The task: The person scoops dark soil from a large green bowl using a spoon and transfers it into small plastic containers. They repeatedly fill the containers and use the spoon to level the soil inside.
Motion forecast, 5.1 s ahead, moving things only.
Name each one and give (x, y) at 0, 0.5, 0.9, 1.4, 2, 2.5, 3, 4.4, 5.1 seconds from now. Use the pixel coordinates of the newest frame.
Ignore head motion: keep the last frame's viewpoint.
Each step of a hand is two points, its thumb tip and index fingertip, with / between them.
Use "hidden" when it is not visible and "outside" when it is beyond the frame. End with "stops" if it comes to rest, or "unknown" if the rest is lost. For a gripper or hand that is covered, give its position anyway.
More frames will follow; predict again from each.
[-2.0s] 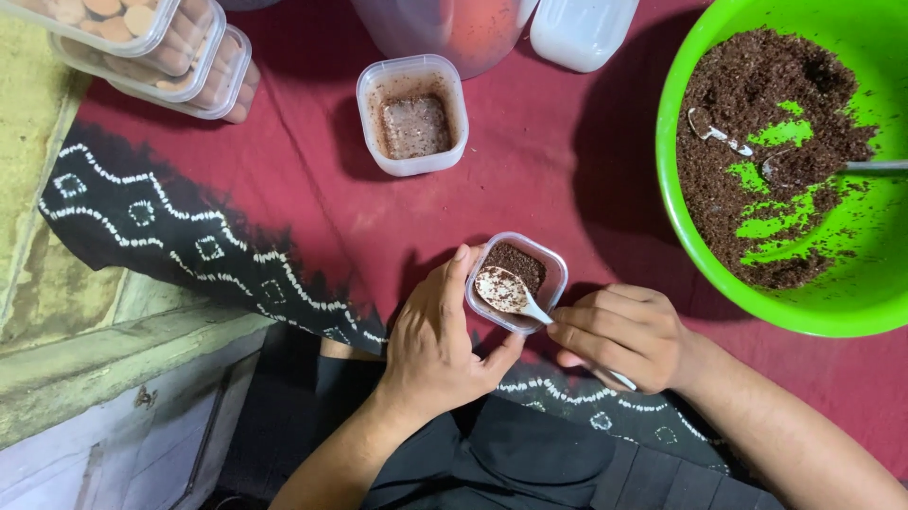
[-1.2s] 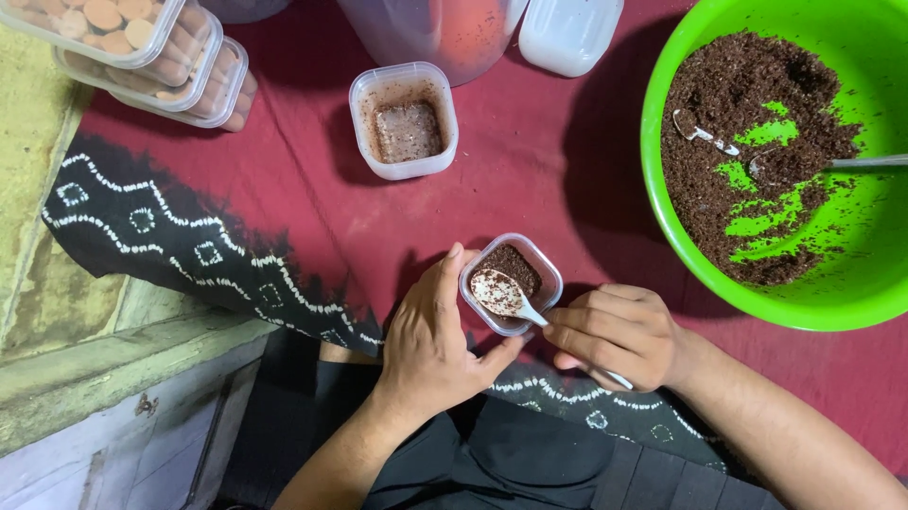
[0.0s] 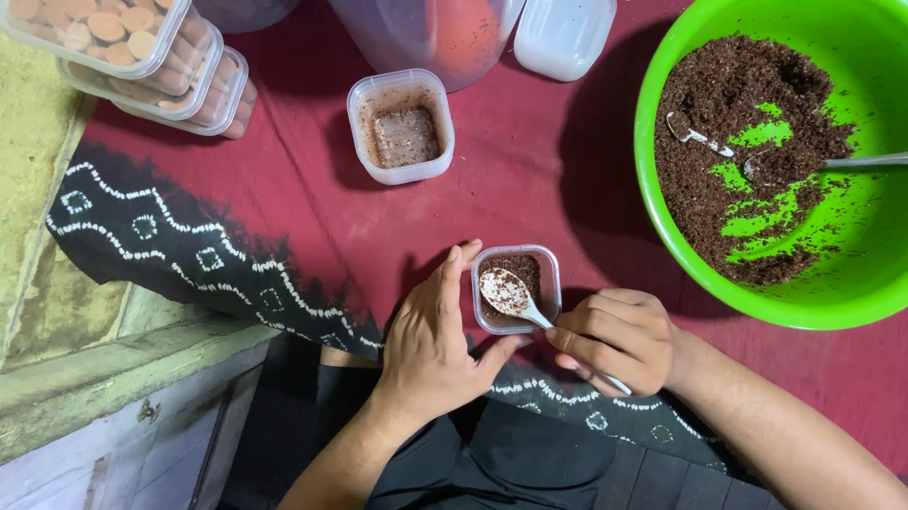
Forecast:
small clear plastic container of soil: (515, 289) (512, 287) (512, 286) (510, 285) (507, 287) (513, 305) (515, 299) (552, 276) (552, 276)
white plastic spoon: (541, 320) (539, 312) (537, 315) (538, 319) (546, 321) (557, 336) (582, 350) (596, 305) (586, 299)
left hand: (524, 334)/(457, 250) (517, 329)/(461, 248) (510, 320)/(459, 245) (507, 325)/(458, 252) (509, 326)/(457, 253) (521, 333)/(462, 269) (522, 337)/(478, 231) (467, 248)/(455, 246) (463, 242)/(470, 239)
right hand: (557, 357)/(551, 338) (559, 350)/(543, 337) (558, 354)/(547, 340) (561, 362)/(547, 344) (567, 363)/(555, 338) (571, 378)/(561, 347) (592, 387)/(582, 356) (615, 323)/(600, 318) (604, 315)/(594, 312)

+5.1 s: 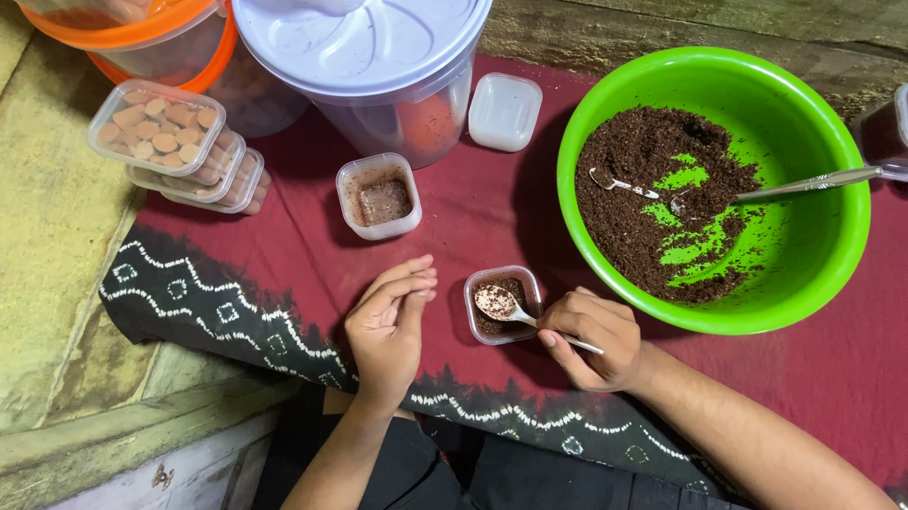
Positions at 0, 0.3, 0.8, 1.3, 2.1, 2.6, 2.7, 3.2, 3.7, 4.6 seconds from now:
small clear plastic container of soil: (502, 305) (502, 305) (502, 305) (485, 302) (408, 300) (342, 320) (366, 306) (348, 292) (309, 289) (325, 286)
white plastic spoon: (529, 320) (529, 319) (528, 317) (536, 319) (452, 306) (388, 316) (409, 307) (388, 287) (351, 275) (364, 275)
left hand: (430, 282)/(435, 279) (437, 288)/(429, 294) (455, 325)/(472, 268) (504, 340)/(456, 249) (435, 336)/(374, 267) (373, 342)/(312, 293) (391, 332)/(338, 271) (379, 316)/(322, 259) (353, 303)/(278, 260) (370, 303)/(298, 258)
right hand: (543, 332)/(538, 331) (542, 331)/(536, 330) (539, 329)/(535, 329) (555, 337)/(547, 332) (549, 349)/(535, 285) (497, 355)/(477, 278) (498, 362)/(477, 284) (449, 324)/(436, 247) (437, 307)/(431, 233) (455, 493)/(401, 414)

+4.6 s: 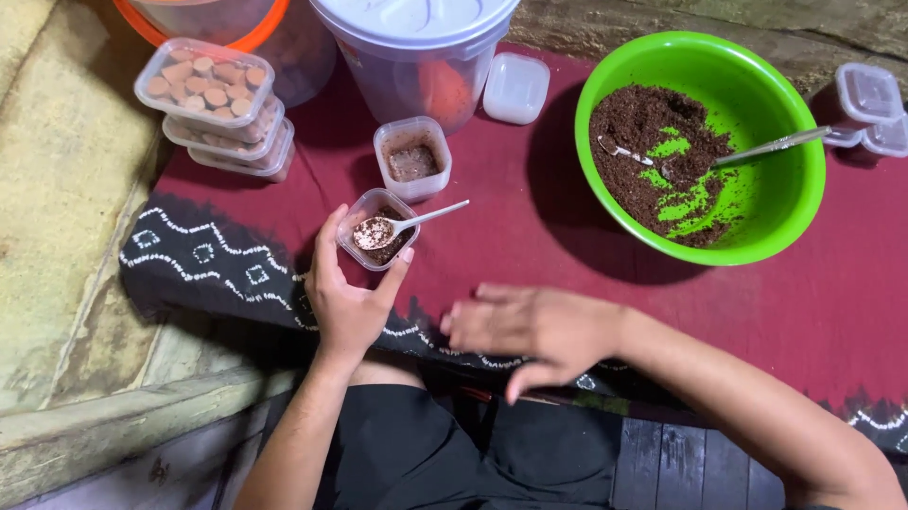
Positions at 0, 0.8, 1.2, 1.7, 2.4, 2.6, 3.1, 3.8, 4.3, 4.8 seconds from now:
small clear plastic container of soil: (377, 229) (389, 232) (393, 232) (397, 233) (408, 237) (434, 244) (518, 249) stops
white plastic spoon: (409, 222) (418, 227) (422, 228) (424, 228) (431, 234) (459, 244) (551, 251) (551, 264) stops
left hand: (414, 249)/(348, 206) (413, 251)/(357, 208) (416, 255)/(361, 211) (425, 257)/(367, 209) (432, 260)/(379, 210) (452, 274)/(407, 214) (523, 298)/(499, 215) (446, 247)/(457, 246) (440, 250)/(463, 227) (381, 338)/(384, 291)
right hand: (509, 408)/(450, 346) (533, 466)/(481, 384) (526, 393)/(515, 305) (534, 430)/(508, 341) (549, 463)/(509, 409) (560, 336)/(575, 335) (562, 255)/(556, 247) (563, 272)/(557, 264) stops

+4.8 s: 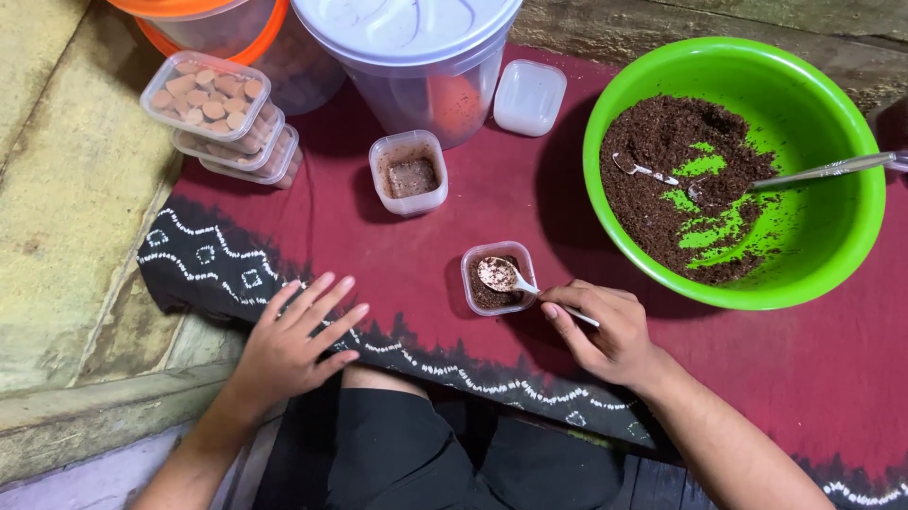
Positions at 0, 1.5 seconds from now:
left hand: (361, 355)/(368, 308) (503, 310)/(485, 218)

